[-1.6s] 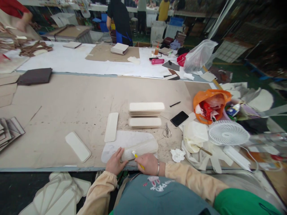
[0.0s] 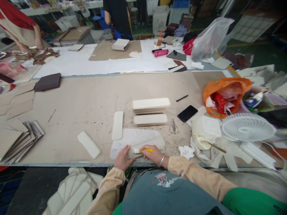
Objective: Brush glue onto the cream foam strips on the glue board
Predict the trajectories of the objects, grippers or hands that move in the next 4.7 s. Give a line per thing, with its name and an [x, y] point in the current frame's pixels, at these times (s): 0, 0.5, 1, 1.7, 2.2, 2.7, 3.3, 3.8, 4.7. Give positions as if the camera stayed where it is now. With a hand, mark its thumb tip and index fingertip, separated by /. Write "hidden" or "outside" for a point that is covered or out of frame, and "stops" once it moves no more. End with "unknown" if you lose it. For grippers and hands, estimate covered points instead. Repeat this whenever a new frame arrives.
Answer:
yellow-handled glue brush: [143, 151] [152, 146] [169, 144] [182, 145] [185, 145] [184, 144] [183, 142] [182, 152] [166, 139]
cream foam strip: [117, 125] [117, 125] [117, 125] [117, 125] [117, 123] [128, 134] [150, 158] [156, 167] [145, 149]
left hand: [133, 159]/[130, 147] [133, 158]/[130, 147] [132, 158]/[130, 147] [128, 151]/[123, 141] [121, 129]/[116, 128] unknown
right hand: [143, 152]/[139, 152] [152, 147]/[149, 146] [169, 145]/[165, 144] [183, 146]/[180, 144] [184, 145]/[183, 143] [184, 145]/[182, 143] [181, 149]/[183, 149] [178, 156]/[182, 156] [163, 143]/[165, 144]

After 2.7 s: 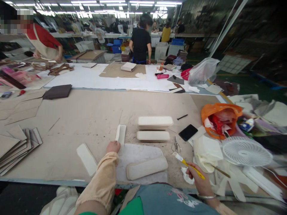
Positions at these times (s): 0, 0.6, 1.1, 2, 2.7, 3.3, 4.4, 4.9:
yellow-handled glue brush: [189, 165] [188, 163] [187, 174] [170, 158] [171, 159] [173, 160] [220, 157] [226, 159]
beige backing strip: [147, 168] [147, 168] [147, 168] [147, 168] [147, 168] [149, 169] [190, 182] [196, 186]
cream foam strip: [132, 150] [155, 179] [161, 191] [147, 168] [148, 168] [149, 168] [186, 178] [191, 181]
right hand: [189, 166]/[187, 164] [187, 170]/[188, 170] [184, 178]/[188, 179] [167, 162]/[168, 163] [168, 162]/[169, 162] [168, 165]/[172, 165] [212, 163]/[219, 162] [219, 165]/[225, 164]

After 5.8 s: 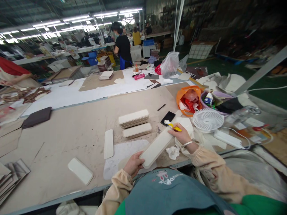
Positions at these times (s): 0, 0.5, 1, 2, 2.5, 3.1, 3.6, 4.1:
yellow-handled glue brush: [173, 126] [167, 127] [163, 124] [162, 120] [162, 123] [160, 123] [160, 125] [152, 122]
beige backing strip: [157, 148] [150, 148] [146, 143] [149, 144] [151, 149] [148, 149] [144, 143] [136, 130]
cream foam strip: [157, 147] [150, 148] [147, 143] [149, 144] [151, 148] [148, 149] [144, 142] [136, 130]
left hand: [146, 161]/[148, 151] [138, 160]/[143, 149] [135, 152]/[137, 147] [151, 141]/[155, 143] [149, 153]/[155, 151] [146, 151]/[152, 150] [132, 147]/[133, 147] [124, 131]/[121, 131]
right hand: [169, 131]/[174, 129] [163, 131]/[167, 130] [159, 127]/[165, 126] [158, 126]/[164, 123] [158, 128]/[164, 125] [155, 127]/[161, 126] [157, 128]/[161, 129] [148, 124]/[151, 125]

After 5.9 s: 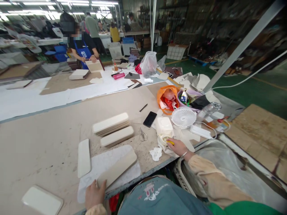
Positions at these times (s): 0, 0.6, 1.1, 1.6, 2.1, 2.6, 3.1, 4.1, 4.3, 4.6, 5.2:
yellow-handled glue brush: [169, 141] [173, 144] [152, 153] [125, 163] [104, 176] [121, 163] [133, 155] [124, 165] [132, 158] [139, 153] [119, 167]
left hand: [104, 180]/[97, 181] [102, 183]/[97, 182] [101, 185]/[98, 188] [98, 188]/[100, 188] [98, 188]/[100, 189] [98, 188]/[99, 189] [98, 187]/[99, 188] stops

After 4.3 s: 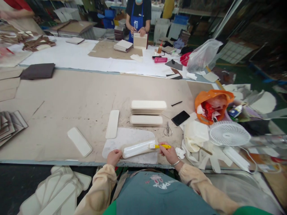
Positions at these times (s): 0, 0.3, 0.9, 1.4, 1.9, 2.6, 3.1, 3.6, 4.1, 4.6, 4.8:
yellow-handled glue brush: [160, 146] [167, 145] [147, 148] [146, 146] [166, 143] [177, 141] [183, 143] [190, 145] [196, 148] [209, 158] [214, 160]
left hand: [122, 152]/[122, 154] [122, 152]/[122, 154] [122, 152]/[122, 154] [122, 153]/[122, 154] [122, 153]/[122, 155] [115, 152]/[115, 153] [90, 142]/[87, 141] [114, 132]/[111, 131] [115, 130]/[110, 129] [114, 131]/[111, 131] [115, 131]/[112, 131]
right hand: [160, 146]/[159, 146] [167, 144]/[166, 144] [148, 149]/[146, 148] [146, 146]/[145, 146] [166, 144]/[165, 143] [184, 143]/[184, 143] unknown

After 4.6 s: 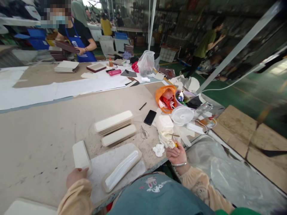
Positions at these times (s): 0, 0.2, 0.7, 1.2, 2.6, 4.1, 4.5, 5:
yellow-handled glue brush: [175, 145] [178, 145] [174, 148] [160, 143] [143, 150] [150, 144] [149, 146] [136, 148]
beige backing strip: [122, 171] [122, 171] [122, 171] [122, 171] [122, 171] [122, 171] [124, 167] [129, 160]
cream foam strip: [82, 158] [83, 157] [78, 159] [78, 171] [123, 169] [122, 167] [123, 166] [129, 160]
left hand: [87, 168]/[82, 171] [88, 167]/[84, 169] [82, 170]/[78, 169] [72, 181]/[73, 179] [108, 184]/[106, 188] [106, 182]/[101, 179] [112, 172]/[105, 164] [122, 154]/[110, 140]
right hand: [175, 142]/[175, 144] [178, 142]/[177, 144] [177, 146]/[178, 146] [169, 143]/[169, 145] [139, 155]/[143, 154] [147, 149]/[149, 149] [146, 157]/[150, 154] [133, 161]/[139, 153]

